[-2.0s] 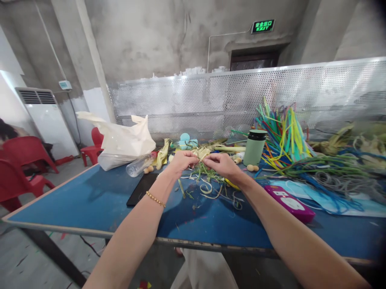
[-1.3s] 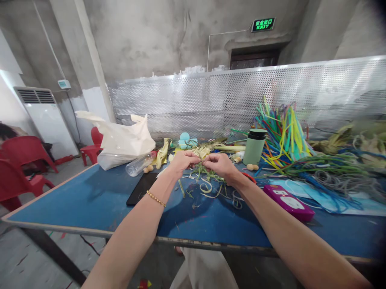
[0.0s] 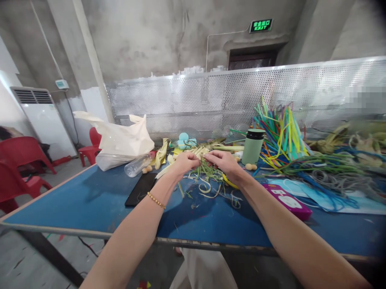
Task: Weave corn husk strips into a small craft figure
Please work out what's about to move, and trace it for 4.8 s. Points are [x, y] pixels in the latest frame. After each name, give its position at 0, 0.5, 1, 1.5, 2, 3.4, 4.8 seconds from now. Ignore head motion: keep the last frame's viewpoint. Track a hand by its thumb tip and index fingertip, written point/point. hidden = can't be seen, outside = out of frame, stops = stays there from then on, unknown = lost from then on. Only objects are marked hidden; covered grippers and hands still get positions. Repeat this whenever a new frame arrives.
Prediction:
tangled bundle of green strips: [206, 169] [208, 171] [206, 172] [204, 169] [202, 170] [203, 167] [199, 171]
left hand: [201, 164]/[199, 164] [203, 168]/[202, 168] [207, 165]/[202, 169] [202, 161]/[198, 164] [204, 161]/[198, 165] [199, 156]/[194, 159] [205, 159]/[199, 163]
right hand: [205, 156]/[206, 161] [204, 159]/[209, 165] [204, 160]/[208, 165] [204, 159]/[208, 166] [205, 166]/[206, 169] [208, 165]/[210, 170] [199, 167]/[201, 170]

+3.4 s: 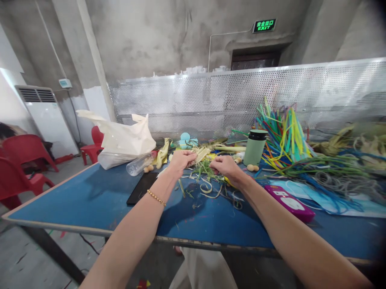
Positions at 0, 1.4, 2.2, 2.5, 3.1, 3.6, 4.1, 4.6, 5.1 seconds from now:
tangled bundle of green strips: [205, 167] [200, 171] [196, 171] [198, 171] [205, 165] [205, 171] [209, 170] [212, 169] [214, 171]
left hand: [201, 156]/[196, 159] [207, 159]/[201, 163] [207, 158]/[201, 162] [206, 157]/[199, 161] [199, 153]/[193, 157] [204, 155]/[200, 159] [205, 159]/[199, 162] [205, 160]/[201, 163] [209, 163]/[206, 166]
right hand: [210, 165]/[212, 170] [201, 166]/[203, 170] [202, 167]/[204, 169] [201, 168]/[203, 170] [198, 178]/[199, 180] [194, 168]/[200, 173] [204, 159]/[206, 165] [207, 157]/[207, 160] [205, 156]/[210, 163]

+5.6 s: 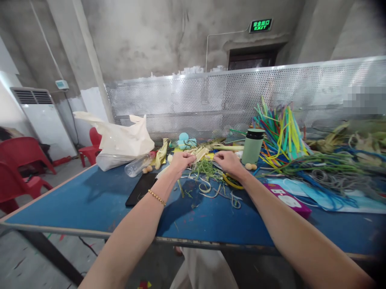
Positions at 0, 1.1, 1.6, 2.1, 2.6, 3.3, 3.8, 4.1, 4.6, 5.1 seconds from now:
tangled bundle of green strips: [208, 169] [238, 147] [244, 166] stops
thin husk strip: [198, 161] [195, 165] [200, 162] [201, 160] [197, 149] [198, 159] [200, 159] [199, 160] stops
left hand: [198, 158]/[193, 161] [197, 158]/[192, 160] [200, 162]/[197, 162] [203, 163]/[201, 164] [192, 152]/[193, 154] [202, 162]/[199, 164] [201, 164]/[199, 165] [200, 162]/[199, 163] [197, 160]/[196, 159] [196, 161]/[194, 159]
right hand: [214, 158]/[214, 161] [244, 140]/[241, 140] [220, 148]/[218, 151] [200, 156]/[204, 161] [200, 152]/[203, 156] [196, 157]/[201, 161] [197, 158]/[203, 162] [198, 159]/[202, 163] stops

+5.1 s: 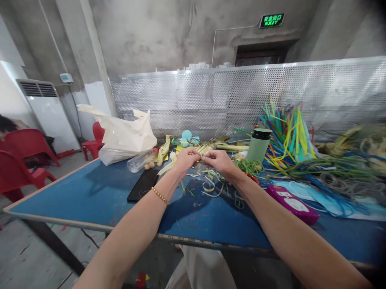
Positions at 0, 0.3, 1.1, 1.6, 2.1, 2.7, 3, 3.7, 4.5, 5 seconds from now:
right hand: [201, 159]/[203, 162] [201, 159]/[204, 164] [205, 159]/[205, 162] [203, 158]/[203, 160] [204, 157]/[205, 160] [203, 157]/[205, 160] [205, 152]/[208, 159] [204, 157]/[207, 162] [200, 160]/[205, 166] [199, 162]/[201, 164]

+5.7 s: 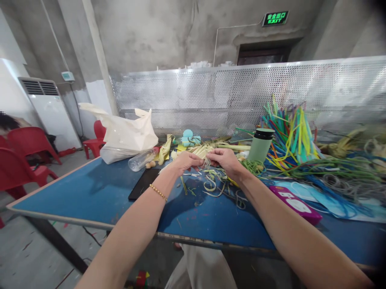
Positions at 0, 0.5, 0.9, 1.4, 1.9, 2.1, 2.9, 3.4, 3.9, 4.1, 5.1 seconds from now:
pale corn husk leaf: [167, 167] [167, 167] [167, 167] [167, 167] [167, 167] [167, 167] [167, 167] [167, 167] [167, 167] [167, 167] [174, 160]
left hand: [207, 163]/[204, 165] [204, 162]/[203, 163] [200, 164]/[199, 165] [209, 161]/[205, 165] [205, 151]/[203, 156] [203, 154]/[201, 157] [196, 147]/[194, 152] [190, 153]/[189, 150] unknown
right hand: [205, 155]/[210, 160] [203, 156]/[207, 160] [209, 150]/[214, 156] [204, 155]/[210, 158] [202, 156]/[206, 160] [202, 157]/[205, 163] [204, 158]/[207, 160] [210, 155]/[212, 157] [214, 161]/[216, 165] [215, 159]/[215, 162] [220, 154]/[214, 154]

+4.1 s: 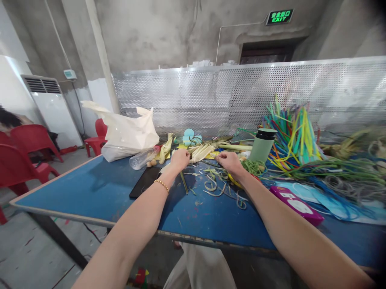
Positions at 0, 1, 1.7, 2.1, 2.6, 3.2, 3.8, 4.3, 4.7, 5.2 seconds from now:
pale corn husk leaf: [167, 166] [176, 160] [182, 156] [193, 154] [201, 158] [209, 150] [200, 147] [197, 145] [193, 145] [195, 147]
left hand: [188, 157]/[190, 160] [176, 154]/[177, 156] [174, 165]/[175, 163] [192, 160]/[186, 161] [195, 173]/[192, 170] [199, 162]/[192, 164] [196, 156]/[189, 159] [196, 153]/[194, 156] [194, 153]/[191, 155] [195, 156]/[192, 157]
right hand: [216, 158]/[216, 162] [221, 153]/[215, 154] [205, 170]/[199, 172] [205, 164]/[200, 165] [208, 151]/[213, 154] [235, 133]/[232, 140] [255, 133]/[252, 139] [235, 147]/[236, 150] [220, 156]/[218, 158] [212, 165]/[217, 163]

